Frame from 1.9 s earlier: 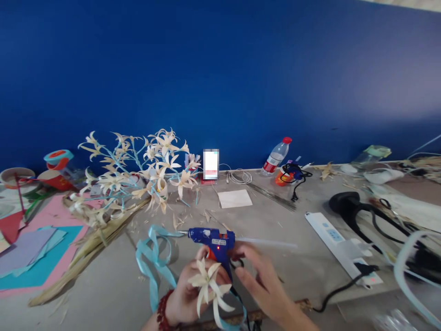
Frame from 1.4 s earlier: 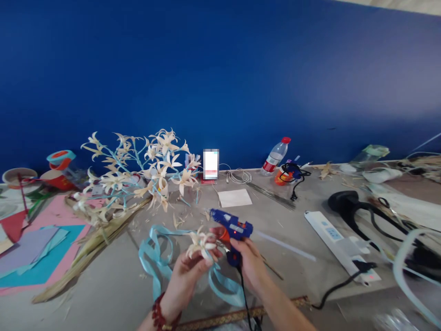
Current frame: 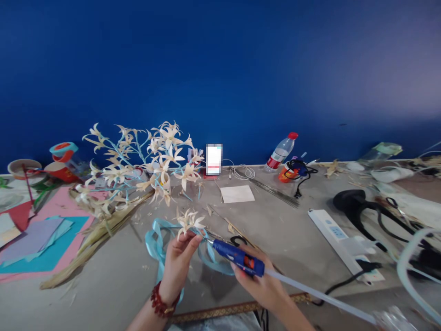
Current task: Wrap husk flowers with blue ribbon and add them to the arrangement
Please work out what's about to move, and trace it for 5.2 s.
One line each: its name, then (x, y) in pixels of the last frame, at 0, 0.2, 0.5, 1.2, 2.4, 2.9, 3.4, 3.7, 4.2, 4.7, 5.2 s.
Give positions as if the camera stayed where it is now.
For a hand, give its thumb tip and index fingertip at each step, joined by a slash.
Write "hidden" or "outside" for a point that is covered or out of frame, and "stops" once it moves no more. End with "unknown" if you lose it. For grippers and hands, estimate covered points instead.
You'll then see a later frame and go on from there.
blue hot glue gun: (242, 259) (241, 259) (241, 260) (242, 261) (248, 253) (250, 203) (247, 206) stops
cream husk flower sprig: (189, 223) (189, 224) (188, 224) (188, 224) (187, 222) (186, 224) (182, 222) (183, 225) (183, 228) (180, 225) (182, 229)
left hand: (200, 236)/(200, 237) (201, 236)/(200, 237) (199, 235)/(198, 236) (199, 236)/(198, 235) (197, 236)/(195, 235) (197, 239)/(194, 236) (191, 236)/(189, 235) (195, 240)/(194, 239) (194, 241)/(194, 240) (192, 239)/(191, 238) (196, 241)/(196, 240)
right hand: (237, 263)/(239, 247) (237, 264)/(238, 247) (237, 264)/(238, 248) (238, 265)/(235, 254) (243, 254)/(244, 252) (254, 212)/(251, 205) (254, 211)/(252, 205) (214, 245)/(208, 241) (208, 239)/(204, 241) (203, 258)/(204, 260) (215, 253)/(209, 259)

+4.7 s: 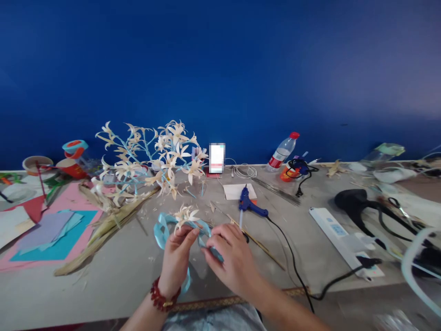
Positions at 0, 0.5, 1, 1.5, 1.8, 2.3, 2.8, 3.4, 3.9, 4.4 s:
cream husk flower sprig: (186, 217) (188, 221) (187, 222) (189, 224) (192, 222) (191, 222) (189, 221) (188, 228) (189, 235) (188, 216)
left hand: (198, 230)/(196, 229) (201, 232)/(201, 231) (201, 231)/(201, 227) (202, 236)/(204, 236) (202, 236)/(202, 238) (204, 236)/(203, 235) (203, 235)/(203, 234) (203, 241)/(204, 240) (205, 248)/(206, 251) (203, 229)/(202, 228)
right hand: (208, 247)/(208, 248) (219, 242)/(214, 247) (218, 243)/(211, 242) (220, 245)/(211, 247) (218, 238)/(216, 240) (215, 238)/(219, 238) (213, 236)/(217, 236) (208, 240)/(214, 239) (210, 250)/(206, 250) (217, 247)/(214, 239)

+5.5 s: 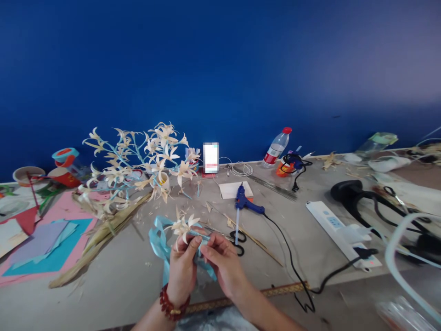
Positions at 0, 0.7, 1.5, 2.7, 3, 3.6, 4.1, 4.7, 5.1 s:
right hand: (201, 248)/(208, 251) (203, 244)/(209, 250) (200, 246)/(201, 241) (205, 239)/(207, 244) (204, 239)/(206, 244) (204, 242)/(205, 244) (209, 258)/(204, 256) (207, 246)/(200, 245) (204, 250)/(196, 248)

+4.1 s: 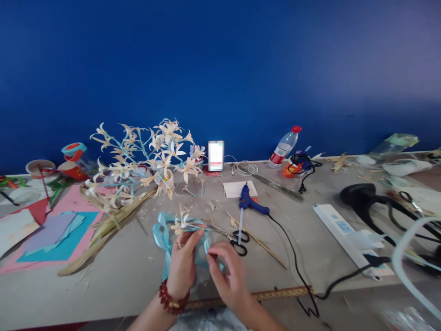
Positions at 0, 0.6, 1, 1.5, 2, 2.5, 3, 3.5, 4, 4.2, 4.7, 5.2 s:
cream husk flower sprig: (182, 224) (182, 225) (180, 225) (179, 226) (178, 229) (179, 228) (182, 230) (188, 226) (183, 226) (181, 229) (179, 234) (174, 232)
left hand: (202, 230)/(201, 227) (203, 229)/(202, 227) (201, 229)/(201, 227) (200, 230)/(199, 225) (201, 232)/(200, 229) (201, 233)/(200, 229) (202, 237)/(205, 235) (205, 240)/(205, 242) (203, 241)/(205, 240) (203, 244)/(204, 242) (204, 247)/(205, 249) (203, 245)/(203, 246)
right hand: (212, 256)/(207, 253) (210, 244)/(203, 243) (207, 247)/(198, 245) (210, 252)/(197, 247) (215, 248)/(205, 248) (213, 244)/(202, 245) (218, 246)/(210, 251) (215, 243)/(221, 243) (213, 244)/(220, 242) (211, 246)/(220, 245) (209, 248)/(213, 246) (215, 248)/(210, 250)

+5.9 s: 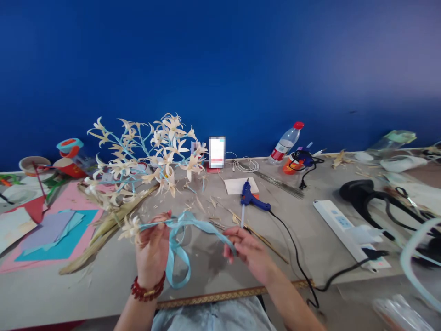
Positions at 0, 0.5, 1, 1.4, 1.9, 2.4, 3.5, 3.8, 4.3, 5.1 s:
cream husk flower sprig: (131, 228) (130, 226) (158, 220) (182, 220) (186, 220) (191, 219) (191, 211) (189, 213) (189, 211) (176, 216)
light blue satin ribbon: (179, 234) (178, 238) (201, 236) (207, 237) (209, 238) (208, 241) (203, 245) (207, 245) (207, 239) (203, 230)
left hand: (164, 223)/(160, 222) (161, 225)/(162, 224) (185, 226)/(185, 224) (204, 232)/(203, 227) (208, 232)/(207, 228) (210, 234)/(209, 232) (208, 234)/(205, 235) (208, 234)/(206, 238) (200, 229)/(202, 229) (199, 222)/(197, 225)
right hand: (236, 246)/(227, 241) (230, 234)/(231, 244) (263, 210)/(256, 208) (215, 230)/(212, 234) (213, 232)/(214, 236) (212, 237)/(216, 237) (212, 229)/(211, 232) (212, 229)/(211, 235) (211, 228)/(211, 232) (213, 264)/(206, 248)

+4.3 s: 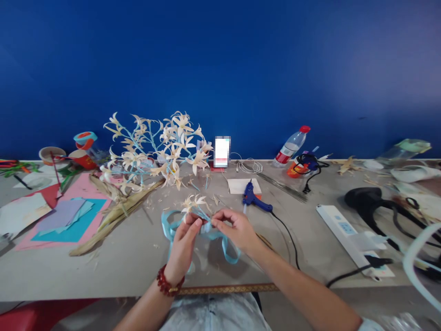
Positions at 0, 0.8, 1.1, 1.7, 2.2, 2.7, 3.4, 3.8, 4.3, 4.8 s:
cream husk flower sprig: (193, 204) (180, 208) (179, 214) (183, 214) (183, 214) (186, 214) (182, 220) (177, 223) (170, 225) hidden
light blue satin ribbon: (208, 231) (205, 223) (171, 228) (172, 231) (172, 232) (172, 229) (206, 235) (208, 229) (211, 226) (189, 228)
left hand: (202, 221)/(204, 222) (202, 214)/(199, 218) (203, 218)/(201, 219) (205, 220)/(203, 219) (205, 219)/(205, 219) (208, 220)/(207, 219) (204, 221)/(204, 218) (200, 223)/(199, 219) (191, 222)/(191, 218) unknown
right hand: (213, 221)/(213, 225) (213, 254)/(207, 238) (206, 229)/(207, 226) (210, 233)/(214, 239) (215, 232)/(215, 241) (214, 235)/(209, 226) (215, 243)/(206, 237) (212, 241)/(205, 237) (237, 237)/(230, 238) (251, 217)/(241, 213)

